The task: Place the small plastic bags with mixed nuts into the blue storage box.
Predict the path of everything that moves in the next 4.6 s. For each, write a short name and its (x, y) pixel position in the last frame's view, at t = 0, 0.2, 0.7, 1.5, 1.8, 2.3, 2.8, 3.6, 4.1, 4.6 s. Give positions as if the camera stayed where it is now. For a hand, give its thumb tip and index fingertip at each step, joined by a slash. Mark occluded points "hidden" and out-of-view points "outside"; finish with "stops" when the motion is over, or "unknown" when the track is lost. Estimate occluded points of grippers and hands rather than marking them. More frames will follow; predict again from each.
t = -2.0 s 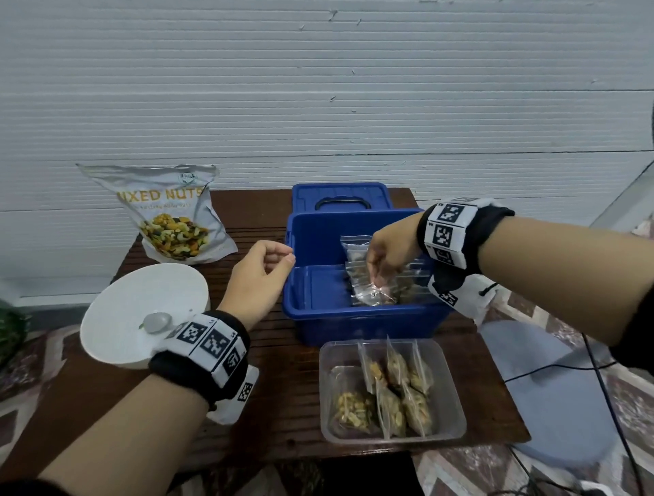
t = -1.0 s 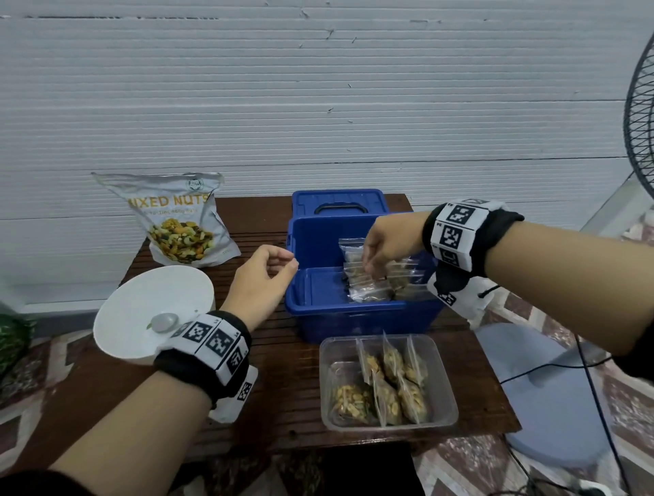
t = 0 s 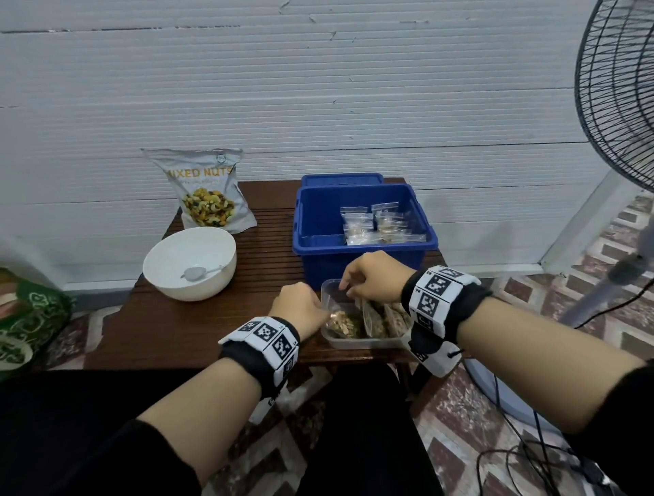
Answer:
small zip bag of mixed nuts: (342, 322) (336, 314) (334, 290) (338, 292) (335, 287) (327, 205) (319, 217) stops
left hand: (330, 309)/(321, 322) (327, 294)/(324, 305) (326, 280)/(324, 280) (328, 276)/(331, 276) (327, 271)/(327, 260) (282, 218)/(283, 218) (297, 202)/(292, 204) (296, 204)/(296, 216) (304, 223)/(289, 236) (375, 308)/(350, 325)
right hand: (347, 294)/(341, 293) (346, 289)/(333, 278) (344, 278)/(346, 281) (346, 275)/(342, 276) (340, 274)/(338, 277) (334, 186)/(334, 187) (319, 200)/(315, 205) (321, 200)/(321, 200) (329, 207)/(335, 208) (359, 280)/(361, 283)

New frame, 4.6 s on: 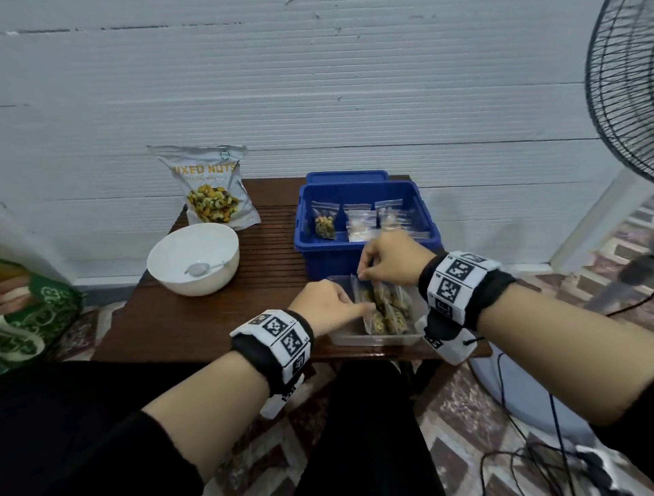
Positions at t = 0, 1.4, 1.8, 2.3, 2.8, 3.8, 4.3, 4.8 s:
small zip bag of mixed nuts: (365, 294) (339, 275) (335, 274) (330, 271) (327, 243) (322, 226) stops
left hand: (375, 304)/(350, 321) (328, 259)/(328, 249) (325, 258)/(323, 246) (325, 255)/(319, 246) (313, 223)/(309, 210) (301, 214)/(294, 213) (298, 217)/(293, 224) (318, 257)/(307, 269)
right hand: (359, 276)/(361, 279) (355, 261)/(346, 257) (334, 265)/(338, 257) (341, 259)/(332, 258) (325, 220)/(330, 221) (320, 204)/(320, 207) (319, 194)/(325, 198) (349, 238)/(357, 245)

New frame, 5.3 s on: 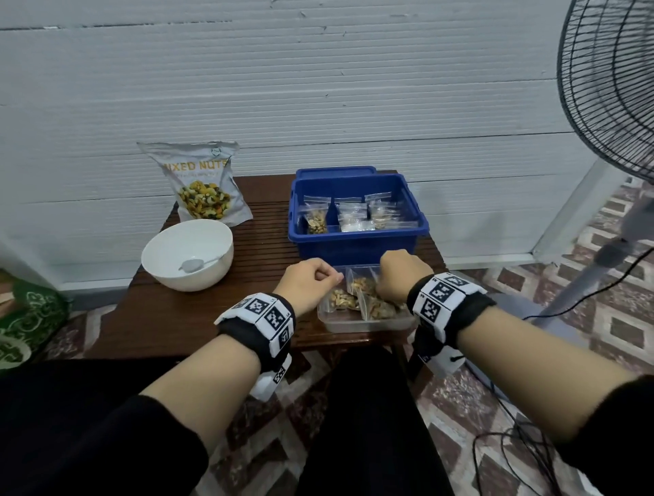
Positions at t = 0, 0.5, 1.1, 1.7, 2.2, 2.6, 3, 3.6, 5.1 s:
small zip bag of mixed nuts: (377, 279) (364, 268) (353, 271) (340, 250) (319, 193) (313, 219) (314, 224) (315, 216) (315, 216)
small zip bag of mixed nuts: (380, 308) (380, 308) (380, 308) (380, 308) (380, 308) (380, 308) (380, 308) (380, 308) (351, 276)
left hand: (340, 275)/(337, 279) (348, 249)/(347, 252) (340, 250)/(341, 252) (322, 224)/(328, 232) (292, 212)/(289, 212) (294, 214)/(288, 209) (293, 215)/(287, 209) (292, 219)/(283, 237) (341, 263)/(337, 250)
right hand: (380, 284)/(385, 285) (369, 245)/(367, 247) (343, 255)/(352, 257) (341, 227)/(342, 234) (319, 178)/(319, 180) (316, 206)/(314, 206) (315, 209)/(318, 207) (313, 195)/(322, 196) (359, 268)/(371, 258)

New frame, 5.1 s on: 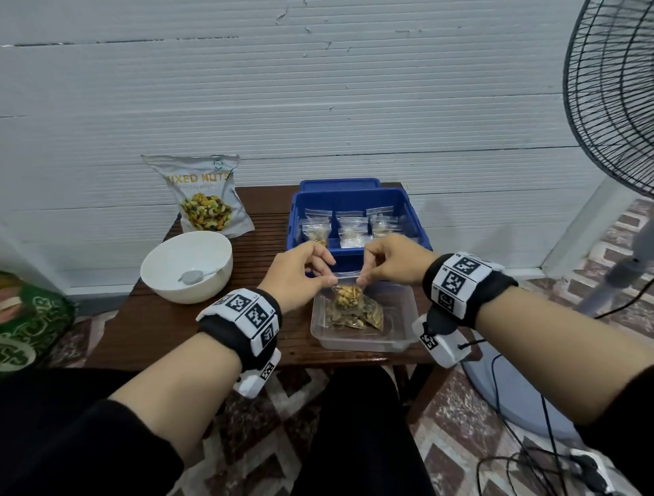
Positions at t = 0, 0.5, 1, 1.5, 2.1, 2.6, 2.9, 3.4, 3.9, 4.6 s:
small zip bag of mixed nuts: (347, 295) (346, 295) (336, 281) (322, 210) (312, 239) stops
small zip bag of mixed nuts: (366, 314) (366, 314) (366, 314) (366, 314) (366, 314) (366, 314) (366, 314) (366, 314) (366, 311) (349, 303)
left hand: (338, 281)/(333, 268) (340, 281)/(335, 268) (326, 266)/(320, 253) (280, 220)/(281, 226) (283, 218)/(281, 221) (286, 219)/(282, 221) (290, 226)/(279, 226) (327, 276)/(324, 292) (352, 304)/(354, 296) (339, 287)/(340, 292)
right hand: (355, 287)/(368, 278) (344, 284)/(347, 280) (344, 269)/(336, 268) (319, 195)/(322, 193) (313, 232)/(312, 230) (309, 223)/(311, 222) (299, 211)/(303, 208) (335, 271)/(337, 270) (363, 294)/(354, 286) (360, 294)/(363, 295)

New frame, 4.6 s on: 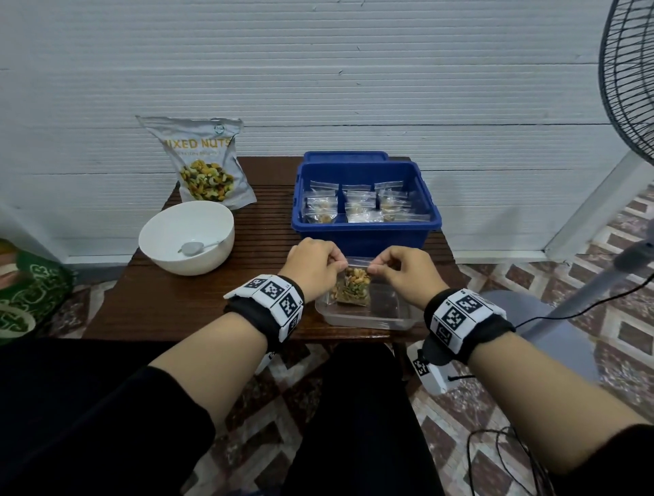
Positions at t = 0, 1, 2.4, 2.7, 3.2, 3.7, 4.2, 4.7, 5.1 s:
small zip bag of mixed nuts: (355, 280) (354, 280) (319, 215) (322, 222) (320, 217) stops
left hand: (346, 263)/(347, 269) (348, 259)/(349, 263) (290, 201)/(287, 209) (291, 203)/(287, 208) (295, 210)/(288, 212) (299, 228)/(296, 238) (311, 251)/(311, 269) (311, 255)/(312, 273) (325, 273)/(328, 262)
right hand: (367, 271)/(371, 272) (373, 271)/(354, 268) (313, 209)/(315, 204) (310, 210)/(318, 206) (310, 204)/(315, 202) (334, 268)/(334, 271) (338, 310)/(337, 285) (338, 288)/(337, 277) (346, 269)/(342, 274)

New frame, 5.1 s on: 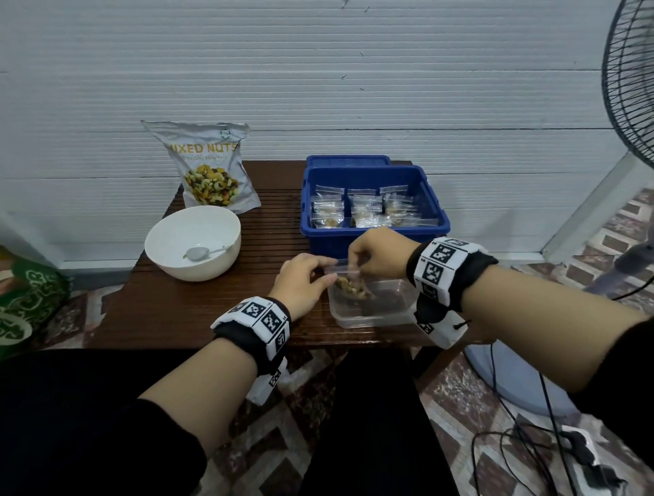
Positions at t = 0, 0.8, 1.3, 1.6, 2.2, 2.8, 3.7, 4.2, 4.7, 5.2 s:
small zip bag of mixed nuts: (352, 285) (355, 284) (352, 284) (351, 283) (349, 281) (354, 257) (330, 215) (326, 224) stops
left hand: (335, 277)/(338, 266) (344, 273)/(345, 264) (346, 273)/(347, 263) (343, 269)/(346, 262) (341, 264)/(342, 267) (317, 232)/(315, 237) (304, 184)/(301, 192) (306, 187)/(301, 193) (305, 184)/(301, 191) (303, 139)/(306, 154)
right hand: (356, 274)/(353, 278) (366, 272)/(367, 273) (356, 273)/(355, 275) (356, 268)/(347, 267) (364, 266)/(356, 267) (358, 239)/(357, 242) (332, 202)/(331, 205) (327, 220)/(327, 222) (324, 192)/(332, 197) (404, 123)/(404, 130)

